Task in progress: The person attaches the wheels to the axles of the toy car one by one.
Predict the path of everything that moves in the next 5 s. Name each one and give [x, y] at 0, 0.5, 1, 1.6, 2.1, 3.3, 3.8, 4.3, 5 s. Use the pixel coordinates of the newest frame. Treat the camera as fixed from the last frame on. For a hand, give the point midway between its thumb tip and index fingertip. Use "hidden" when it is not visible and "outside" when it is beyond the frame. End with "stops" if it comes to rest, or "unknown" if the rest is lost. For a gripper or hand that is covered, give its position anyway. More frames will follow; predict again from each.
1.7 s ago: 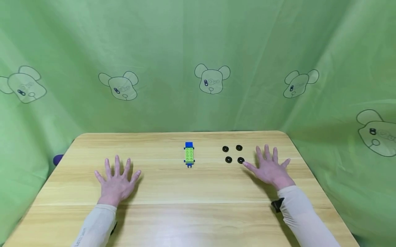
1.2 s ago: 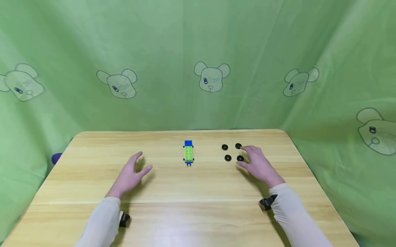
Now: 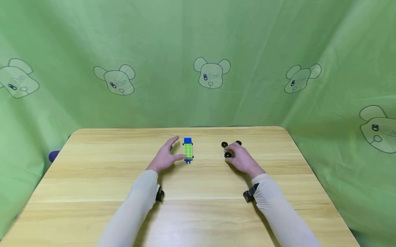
black toy wheel: [228, 155] [228, 155] [227, 154] [227, 154] [226, 153] [220, 154] [214, 155] [210, 158] [205, 162]
left hand: [192, 145] [197, 146] [199, 146] [200, 147] [199, 148] [198, 151] [199, 152] stops
right hand: [234, 153] [234, 153] [235, 154] [234, 155] [233, 153] [226, 154] [221, 155] [217, 158] [211, 162]

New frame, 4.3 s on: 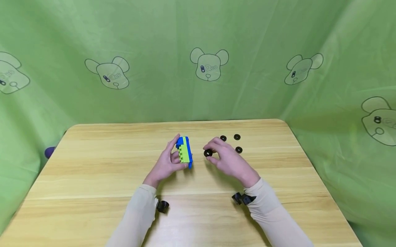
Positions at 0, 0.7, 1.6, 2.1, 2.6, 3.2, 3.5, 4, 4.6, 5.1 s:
black toy wheel: [208, 153] [203, 157] [196, 160] [195, 162] [193, 161] [191, 162] [192, 162] [192, 163] [191, 163] [190, 165]
right hand: [215, 153] [209, 157] [203, 161] [202, 163] [205, 157] [202, 160] stops

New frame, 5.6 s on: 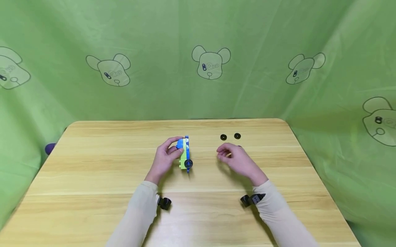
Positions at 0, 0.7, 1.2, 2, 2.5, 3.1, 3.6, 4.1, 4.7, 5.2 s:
black toy wheel: [239, 148] [239, 148] [239, 148] [238, 149] [239, 147] [232, 146] [228, 146] [221, 147] [210, 147] [204, 148]
right hand: [227, 154] [248, 147] [246, 147] [247, 149] [247, 148] [239, 146] [235, 146] [229, 147] [218, 148] [212, 148]

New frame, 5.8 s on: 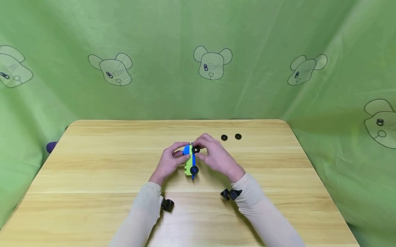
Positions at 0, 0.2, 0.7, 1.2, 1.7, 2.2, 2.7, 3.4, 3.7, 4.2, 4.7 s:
green and blue toy car: [191, 161] [190, 161] [189, 162] [189, 162] [188, 161] [188, 161] [190, 159] [191, 157] [188, 154] [185, 151] [184, 149]
black toy wheel: [194, 170] [194, 170] [192, 171] [192, 171] [191, 171] [191, 171] [192, 170] [196, 166] [194, 162] [195, 156] [195, 149]
black toy wheel: [196, 150] [194, 150] [193, 151] [192, 151] [191, 150] [191, 151] [193, 148] [193, 145] [189, 142] [184, 140] [177, 139]
left hand: [200, 149] [200, 149] [199, 147] [199, 147] [198, 147] [198, 146] [200, 145] [198, 147] [194, 144] [189, 145] [186, 143]

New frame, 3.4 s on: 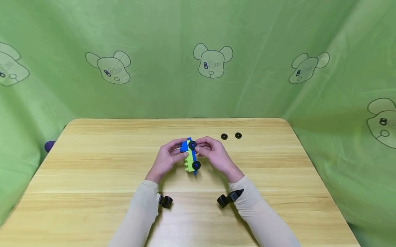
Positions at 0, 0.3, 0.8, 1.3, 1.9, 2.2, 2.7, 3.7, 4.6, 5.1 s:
green and blue toy car: [191, 156] [188, 153] [185, 150] [184, 148] [185, 147] [185, 147] [186, 147] [185, 152] [186, 156] [183, 156]
black toy wheel: [196, 165] [193, 162] [195, 155] [194, 148] [195, 141] [195, 141] [194, 140] hidden [192, 147] [188, 147]
black toy wheel: [192, 145] [189, 142] [183, 139] [177, 138] [175, 138] [176, 140] hidden hidden [189, 166] [188, 166]
left hand: [198, 146] [194, 144] [188, 144] [186, 142] [187, 144] [192, 146] [193, 147] [196, 149] [195, 149] [192, 149]
right hand: [205, 146] [204, 147] [202, 153] [203, 151] [208, 143] [208, 141] [207, 140] [206, 140] [211, 141] [233, 133]

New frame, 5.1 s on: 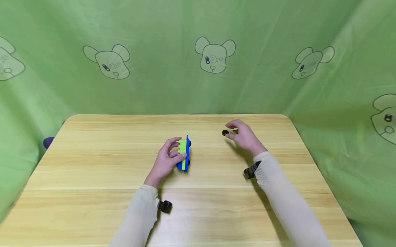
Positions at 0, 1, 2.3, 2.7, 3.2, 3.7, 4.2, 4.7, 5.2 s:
black toy wheel: [189, 163] [189, 162] [194, 162] [194, 164] [194, 165] stops
black toy wheel: [225, 132] [224, 133] [222, 135] [218, 137] [215, 140] [208, 145] [200, 147] [196, 149] [195, 149]
left hand: [193, 146] [194, 145] [196, 145] [197, 146] [198, 147] [198, 146] [200, 146] stops
right hand: [235, 130] [232, 133] [230, 135] [226, 137] [223, 140] [216, 144] [208, 147] [205, 148] [203, 148]

